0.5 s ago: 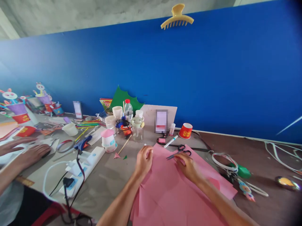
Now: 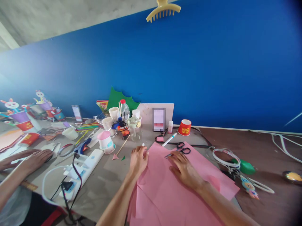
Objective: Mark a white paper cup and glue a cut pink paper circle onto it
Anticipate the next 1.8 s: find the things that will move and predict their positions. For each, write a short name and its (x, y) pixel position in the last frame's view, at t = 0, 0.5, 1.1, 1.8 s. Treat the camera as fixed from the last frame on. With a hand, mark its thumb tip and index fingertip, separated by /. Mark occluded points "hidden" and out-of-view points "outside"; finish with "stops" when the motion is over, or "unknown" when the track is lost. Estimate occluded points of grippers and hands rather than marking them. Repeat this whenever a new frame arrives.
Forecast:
large pink paper sheet: (170, 190) (172, 189) (172, 191) (176, 195)
left hand: (146, 153)/(147, 149) (147, 155)/(148, 148) (144, 155)/(146, 148) (145, 146)/(144, 143)
right hand: (171, 165)/(167, 158) (180, 163)/(169, 159) (174, 170)/(165, 174) (171, 167)/(167, 165)

